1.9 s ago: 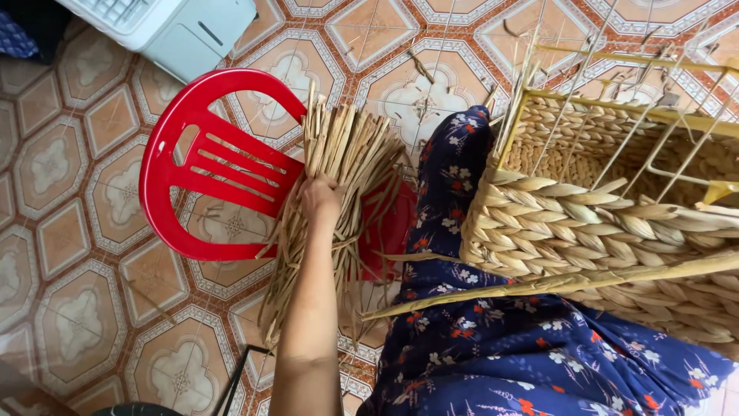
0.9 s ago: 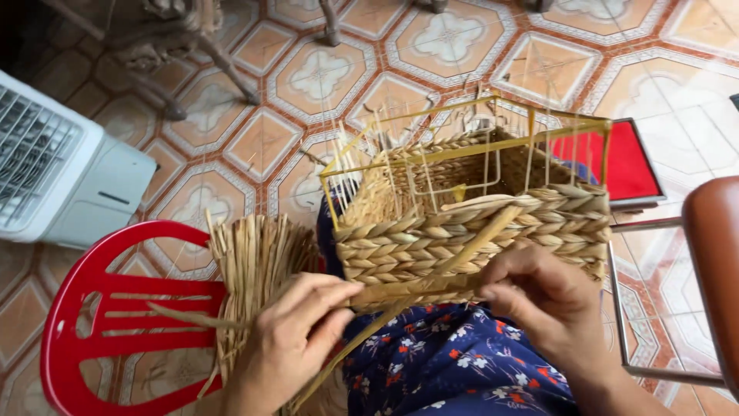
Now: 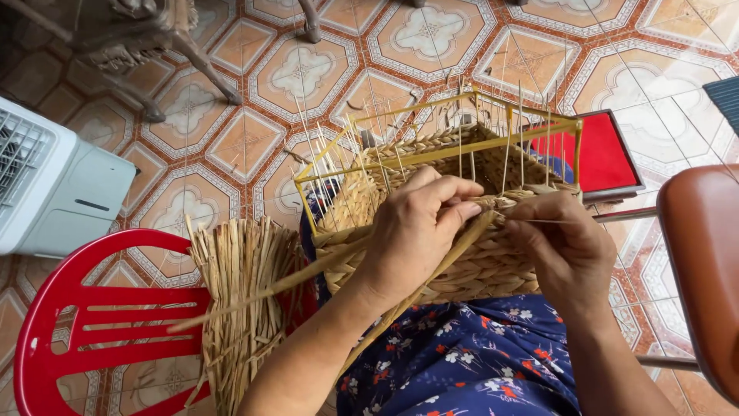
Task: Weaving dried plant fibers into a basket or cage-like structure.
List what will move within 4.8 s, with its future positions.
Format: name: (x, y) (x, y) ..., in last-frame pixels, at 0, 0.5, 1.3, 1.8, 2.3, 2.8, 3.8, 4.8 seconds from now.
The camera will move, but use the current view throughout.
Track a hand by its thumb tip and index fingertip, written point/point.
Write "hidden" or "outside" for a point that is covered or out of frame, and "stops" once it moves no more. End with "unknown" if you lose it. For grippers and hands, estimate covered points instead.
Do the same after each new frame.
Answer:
long dried fiber strand: (318, 268) (303, 249) (358, 269) (471, 158) (327, 238) (320, 241) (452, 234) (460, 214)
long dried fiber strand: (416, 295) (401, 298) (377, 303) (403, 341) (417, 317) (367, 261) (257, 139) (425, 317)
left hand: (479, 210)/(476, 194) (478, 219)/(464, 210) (399, 187)/(426, 191) (479, 229)/(477, 223) (402, 225)/(392, 228) (425, 221)/(427, 210) (443, 250)/(430, 241) (454, 223)/(455, 207)
right hand: (513, 226)/(521, 219) (494, 230)/(499, 224) (467, 217)/(469, 196) (487, 198)/(488, 187) (481, 201)/(482, 195) (504, 198)/(502, 192) (469, 209)/(461, 198) (502, 186)/(480, 173)

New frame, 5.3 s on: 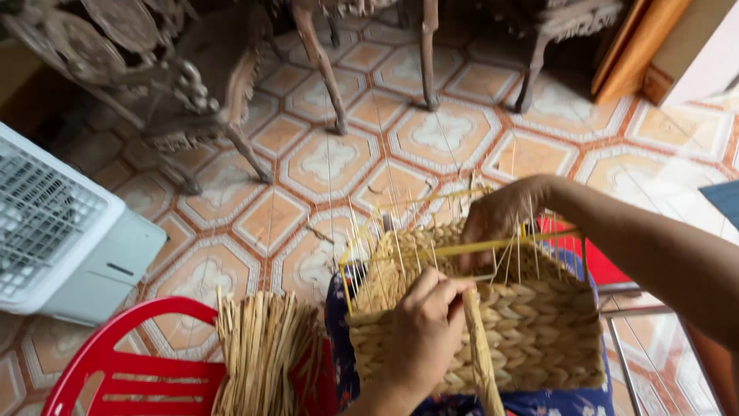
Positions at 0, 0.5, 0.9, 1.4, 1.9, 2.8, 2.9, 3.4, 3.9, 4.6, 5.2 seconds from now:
woven basket with yellow wire frame: (473, 300) (470, 302) (469, 299) (470, 297) (481, 291) (484, 290) (485, 291) (485, 286) (482, 277) stops
long dried fiber strand: (479, 278) (478, 273) (477, 269) (476, 265) (471, 219) (449, 312) (426, 348) (327, 364) (305, 353) (296, 341) (282, 345)
long dried fiber strand: (482, 352) (368, 297) (387, 340) (447, 310) (464, 309) (434, 379) (434, 379) (434, 379) (443, 380) (347, 392) (369, 198)
left hand: (471, 295)/(469, 291) (480, 301)/(463, 291) (477, 300)/(469, 286) (477, 300)/(467, 291) (457, 308)/(451, 293) (434, 340)/(424, 347) (386, 387)/(370, 397) (342, 359)/(324, 311) (388, 315)/(401, 311) (490, 376)/(465, 303) (388, 255)/(410, 260)
right hand: (484, 263)/(463, 266) (481, 290)/(468, 286) (479, 283)/(463, 282) (486, 268)/(476, 264) (515, 199)/(518, 197) (482, 285)/(466, 285) (483, 284)/(470, 283) (527, 207)/(507, 201) (487, 286)/(486, 279) (534, 270)/(529, 244) (470, 283)/(474, 267)

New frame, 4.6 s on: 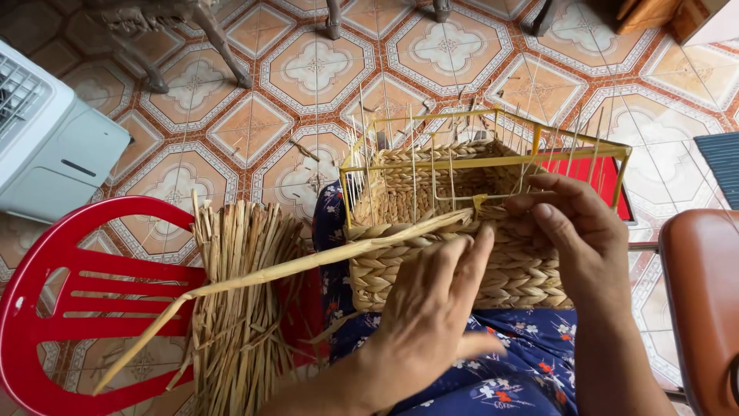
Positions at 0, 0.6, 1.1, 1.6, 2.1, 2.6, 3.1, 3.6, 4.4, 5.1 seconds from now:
woven basket with yellow wire frame: (483, 214) (486, 216) (486, 214) (489, 215) (486, 215) (492, 216) stops
long dried fiber strand: (277, 273) (261, 277) (300, 269) (414, 254) (272, 297) (345, 99) (530, 98) (228, 126) (300, 232) (234, 252)
long dried fiber strand: (335, 329) (367, 112) (611, 157) (338, 217) (346, 226) (287, 263) (421, 249) (423, 249) (426, 250) (387, 206)
left hand: (487, 315)/(471, 240) (387, 183)/(411, 190) (475, 217)/(469, 215) (403, 214)/(397, 218) (402, 247)/(410, 225) (426, 240)/(411, 238) (448, 196)/(446, 201) (458, 249)/(462, 241) (421, 253)/(417, 209) (408, 235)/(392, 216)
right hand: (545, 209)/(543, 180) (471, 219)/(479, 203) (497, 205)/(492, 203) (472, 211)/(470, 201) (520, 197)/(512, 194) (459, 209)/(464, 200) (481, 203)/(477, 198) (462, 205)/(458, 198) (464, 197)/(468, 196) (432, 221)/(431, 201)

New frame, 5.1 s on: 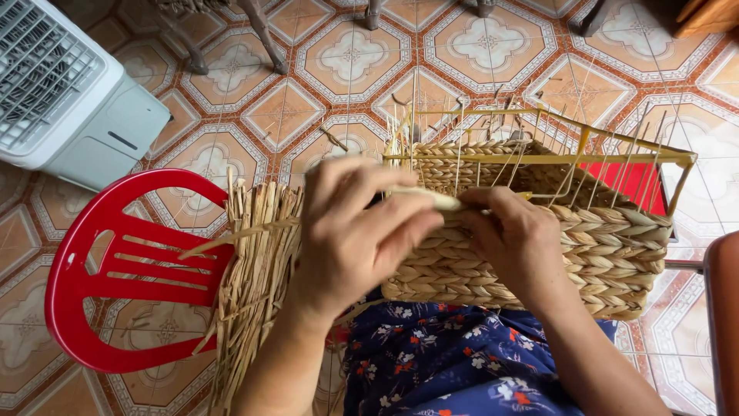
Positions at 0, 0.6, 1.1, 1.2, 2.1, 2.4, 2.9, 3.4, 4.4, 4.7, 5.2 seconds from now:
long dried fiber strand: (271, 226) (372, 232) (448, 236) (454, 233) (450, 234) (295, 295) (412, 217) (411, 223) (446, 210) (388, 198) (241, 136)
long dried fiber strand: (421, 196) (448, 139) (372, 181) (379, 183) (360, 202) (370, 204) (321, 306) hidden hidden (370, 255) (373, 280)
left hand: (446, 223)/(431, 203) (470, 230)/(468, 222) (432, 203)/(427, 212) (436, 203)/(437, 209) (413, 231)/(393, 196) (416, 247)/(435, 207) (397, 246)/(424, 237) (386, 240)/(384, 218) (425, 203)/(426, 204) (377, 199)/(370, 187) (434, 216)/(449, 190)
right hand: (463, 216)/(464, 197) (483, 200)/(486, 194) (466, 198)/(470, 198) (465, 197)/(467, 196) (476, 189)/(483, 185) (484, 195)/(486, 181) (456, 226)/(451, 198) (459, 209)/(462, 194) (465, 210)/(462, 197) (456, 222)/(455, 192) (463, 201)/(468, 192)

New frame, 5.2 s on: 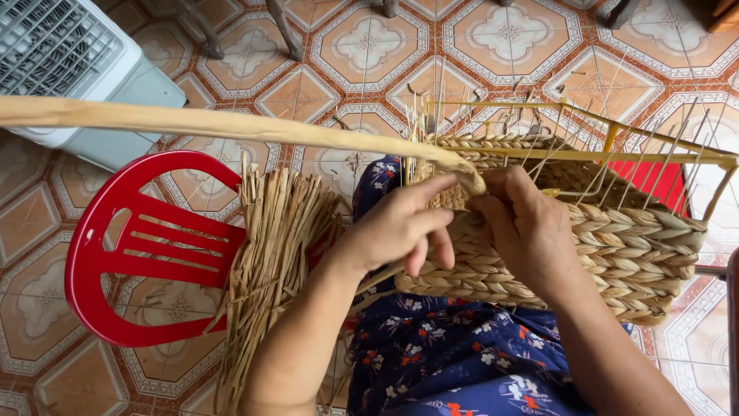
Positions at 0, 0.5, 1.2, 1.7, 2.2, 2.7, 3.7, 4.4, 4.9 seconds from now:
long dried fiber strand: (254, 127) (305, 204) (324, 209) (248, 240) (301, 240) (385, 235) (288, 161) (438, 89) (439, 95)
long dried fiber strand: (383, 275) (404, 276) (392, 212) (384, 169) (398, 167) (395, 200) (399, 208) (379, 236) (366, 228)
left hand: (449, 213)/(464, 186) (440, 216)/(443, 192) (413, 238)/(442, 194) (332, 142)/(400, 139) (445, 223)/(448, 214) (386, 205)/(381, 195) (417, 238)/(397, 222) (412, 179)/(431, 166) (402, 181)/(411, 177)
right hand: (478, 198)/(483, 189) (462, 212)/(451, 191) (478, 189)/(482, 183) (449, 204)/(449, 190) (455, 194)/(456, 190) (446, 192)/(447, 186) (427, 201)/(429, 187) (437, 210)/(430, 183) (454, 222)/(444, 194)

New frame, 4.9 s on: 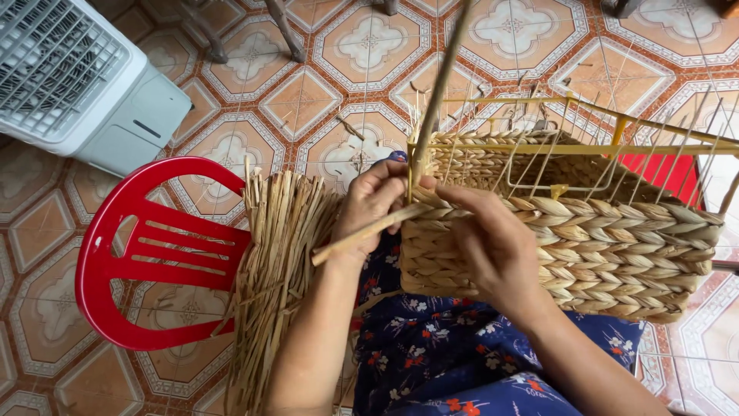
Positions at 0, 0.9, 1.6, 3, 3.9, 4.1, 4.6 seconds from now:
woven basket with yellow wire frame: (563, 213) (559, 214) (550, 222) (565, 197) (504, 195) (513, 185) (504, 186)
long dried fiber strand: (439, 92) (457, 144) (315, 208) outside (654, 210) (648, 204) (664, 180)
long dried fiber strand: (369, 231) (369, 231) (364, 236) (587, 298) (567, 268) (571, 260) (595, 284)
left hand: (403, 181)/(412, 177) (368, 178)/(375, 180) (379, 238)/(367, 216) (311, 143)/(306, 133) (361, 168)/(356, 154) (376, 156)/(361, 135) (635, 203)/(633, 186)
right hand: (454, 222)/(443, 194) (519, 231)/(501, 213) (430, 198)/(422, 179) outside (662, 214)/(665, 198) (659, 207)/(668, 187) (663, 206)/(663, 191)

